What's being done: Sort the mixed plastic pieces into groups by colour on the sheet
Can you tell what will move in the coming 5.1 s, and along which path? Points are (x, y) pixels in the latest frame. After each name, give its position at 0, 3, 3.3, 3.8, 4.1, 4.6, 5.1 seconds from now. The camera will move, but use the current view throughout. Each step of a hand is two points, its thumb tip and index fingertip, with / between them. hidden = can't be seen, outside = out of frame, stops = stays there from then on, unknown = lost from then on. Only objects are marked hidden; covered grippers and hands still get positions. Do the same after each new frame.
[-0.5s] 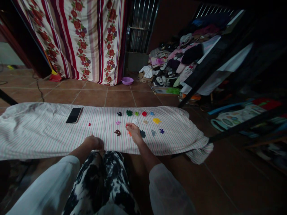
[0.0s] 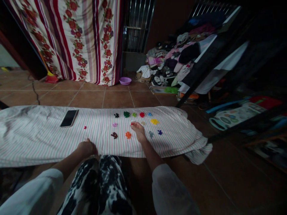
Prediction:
left hand: (96, 151)/(92, 146) (95, 152)/(89, 142) (97, 151)/(89, 140) (98, 150)/(90, 139) stops
right hand: (130, 125)/(132, 124) (146, 114)/(144, 112) (137, 113)/(135, 111) (101, 126)/(96, 126) (93, 131)/(86, 129) (91, 131)/(85, 128) (94, 128)/(90, 127)

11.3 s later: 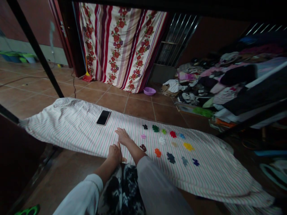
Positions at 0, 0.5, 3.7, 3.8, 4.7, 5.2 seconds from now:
left hand: (127, 156)/(119, 143) (126, 156)/(119, 147) (123, 158)/(117, 145) (123, 158)/(117, 145) (123, 158)/(118, 144) (122, 161)/(121, 150)
right hand: (120, 138)/(115, 132) (119, 141)/(116, 138) (176, 138)/(174, 132) (176, 139)/(175, 133) unknown

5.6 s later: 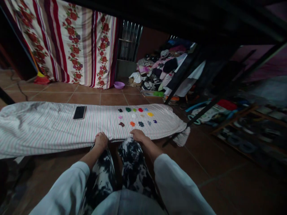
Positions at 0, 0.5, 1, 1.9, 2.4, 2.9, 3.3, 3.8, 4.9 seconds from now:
right hand: (135, 137)/(130, 134) (135, 135)/(130, 134) (136, 137)/(130, 134) (126, 120)/(123, 119) (133, 120)/(133, 119) (132, 122)/(131, 121) (128, 119)/(126, 120) (126, 117)/(124, 116) (124, 116)/(120, 114)

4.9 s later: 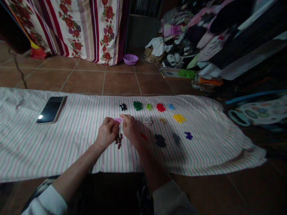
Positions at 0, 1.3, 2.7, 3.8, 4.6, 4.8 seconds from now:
pile of white plastic pieces: (149, 121) (149, 121) (149, 121) (145, 119) (142, 118) (141, 119)
left hand: (116, 125)/(119, 124) (114, 125)/(117, 126) (143, 146)/(142, 136) (142, 147)/(145, 138) (143, 144)/(145, 139) (144, 144)/(145, 140)
right hand: (126, 121)/(119, 116) (138, 119)/(132, 116) (146, 137)/(139, 136) (142, 120)/(141, 115) (138, 120)/(140, 114) (138, 120)/(139, 116)

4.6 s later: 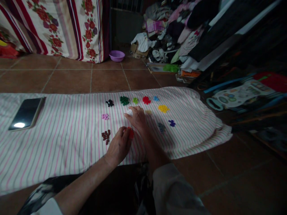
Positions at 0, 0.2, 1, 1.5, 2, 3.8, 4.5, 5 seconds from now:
right hand: (126, 114)/(128, 108) (126, 114)/(127, 110) (122, 117)/(120, 114) (126, 118)/(122, 109) (133, 121)/(132, 112) (134, 115)/(130, 112) (146, 113)/(143, 108) (146, 113)/(142, 110)

